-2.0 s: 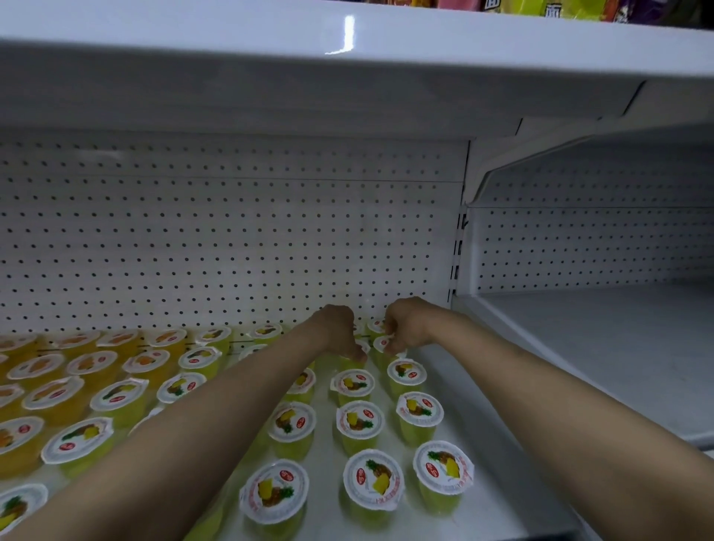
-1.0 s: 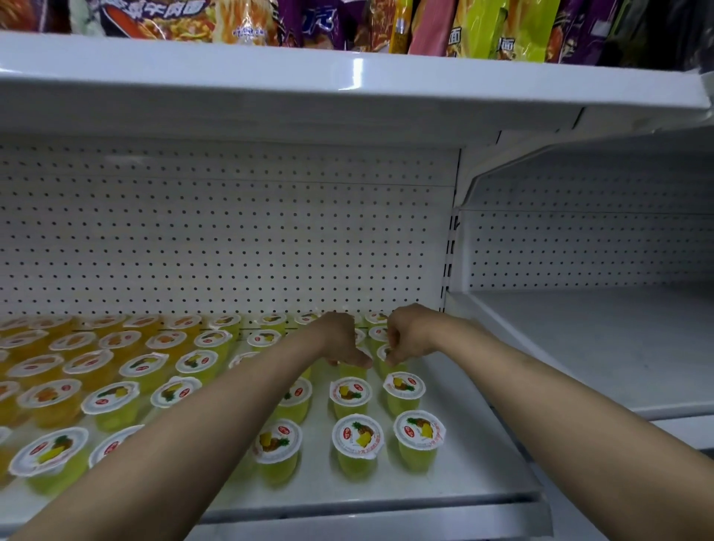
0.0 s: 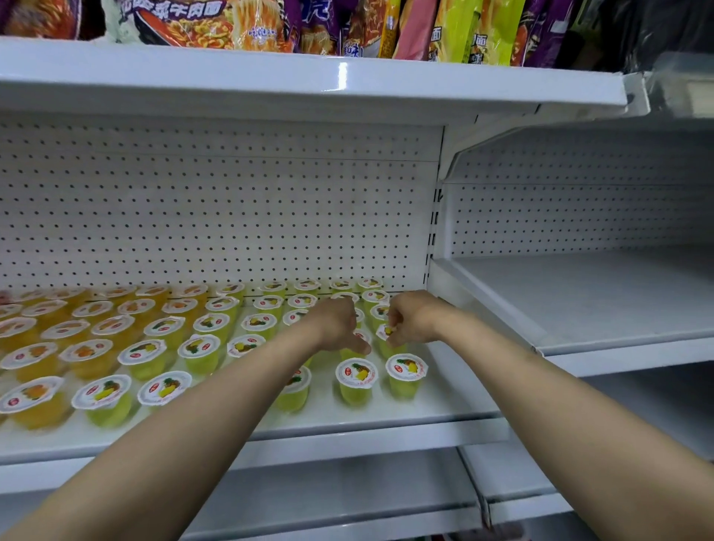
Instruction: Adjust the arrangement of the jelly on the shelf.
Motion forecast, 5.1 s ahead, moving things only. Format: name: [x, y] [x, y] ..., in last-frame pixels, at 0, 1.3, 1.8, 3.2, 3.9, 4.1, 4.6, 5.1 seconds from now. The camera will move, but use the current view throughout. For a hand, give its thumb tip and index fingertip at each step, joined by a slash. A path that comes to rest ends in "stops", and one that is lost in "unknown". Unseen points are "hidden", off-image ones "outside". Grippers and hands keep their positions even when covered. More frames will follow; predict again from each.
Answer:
green pineapple jelly cup: [405, 375] [411, 374] [412, 377] [412, 377] [409, 380] [408, 381] [410, 395] [437, 475]
green pineapple jelly cup: [356, 380] [357, 381] [348, 381] [349, 385] [347, 393] [350, 397] [364, 419] outside
left hand: [372, 349]/[351, 327] [358, 378]/[343, 339] [317, 394]/[297, 362] [366, 351]/[347, 329] [371, 374]/[354, 336] [361, 400]/[354, 352] [376, 396]/[354, 351] [337, 364]/[320, 312]
right hand: [388, 344]/[393, 325] [379, 371]/[380, 330] [339, 392]/[337, 351] [386, 347]/[392, 327] [396, 379]/[399, 340] [405, 391]/[400, 348] [402, 389]/[397, 346] [398, 346]/[401, 304]

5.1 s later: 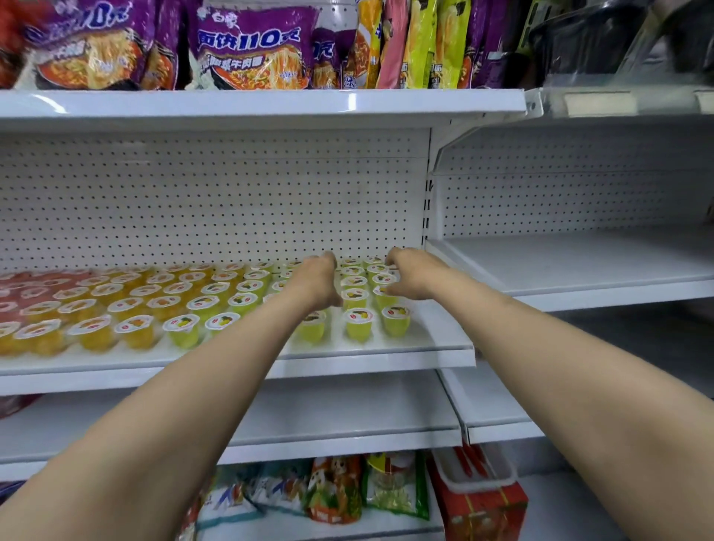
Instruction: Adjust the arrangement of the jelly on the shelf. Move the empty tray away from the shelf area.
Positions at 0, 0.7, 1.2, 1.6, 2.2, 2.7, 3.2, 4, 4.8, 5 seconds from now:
left hand: [342, 302]/[330, 267] [221, 299]/[174, 284] outside outside outside outside outside outside unknown
right hand: [386, 289]/[390, 262] [271, 288]/[281, 266] outside outside outside outside outside outside outside outside

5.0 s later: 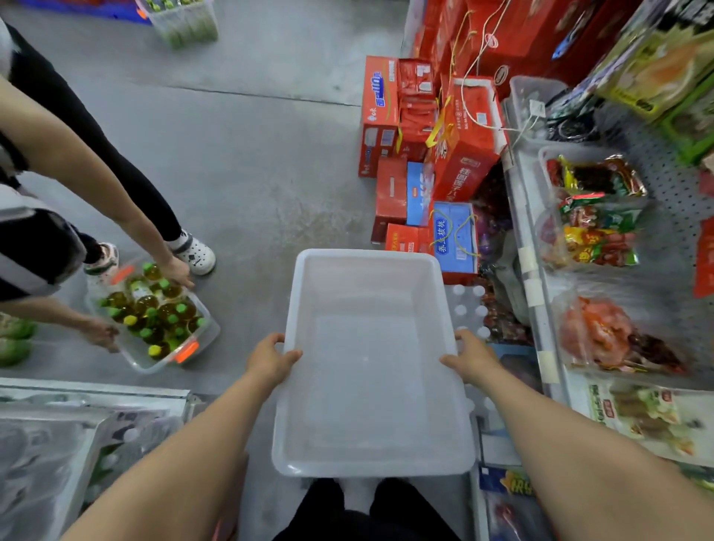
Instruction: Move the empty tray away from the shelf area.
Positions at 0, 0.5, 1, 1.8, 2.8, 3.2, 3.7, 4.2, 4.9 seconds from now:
white plastic tray: [370, 363] [357, 320] [364, 242] [331, 135] [348, 43] [365, 33] [381, 41] [386, 58] [386, 61]
left hand: [300, 353]/[289, 345] [290, 306]/[280, 299] [299, 232]/[290, 225] [274, 117]/[268, 113] [305, 27]/[298, 28] [325, 17]/[318, 17] [347, 29]/[341, 27] [355, 47]/[348, 44] [361, 45]/[355, 56]
right hand: [441, 357]/[452, 340] [427, 319]/[437, 306] [429, 239]/[437, 227] [386, 136]/[398, 132] [391, 36]/[400, 35] [403, 31]/[410, 29] [418, 40]/[424, 37] [421, 57]/[426, 55] [416, 57]/[431, 56]

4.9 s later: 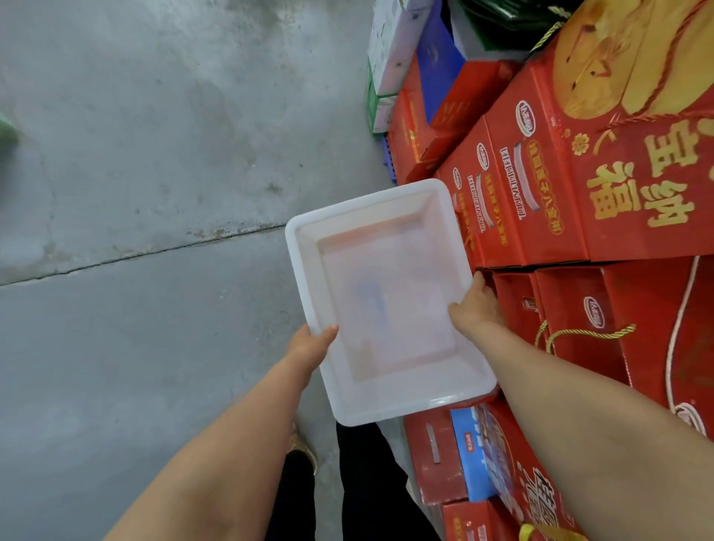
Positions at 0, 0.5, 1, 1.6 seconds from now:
white plastic tray: [388, 301] [385, 297] [400, 295] [403, 301]
left hand: [335, 326]/[327, 325] [325, 310]/[313, 302] [340, 317]/[334, 313] [346, 326]/[321, 301]
right hand: [457, 304]/[482, 275] [464, 303]/[469, 294] [477, 305]/[500, 270] [463, 305]/[479, 277]

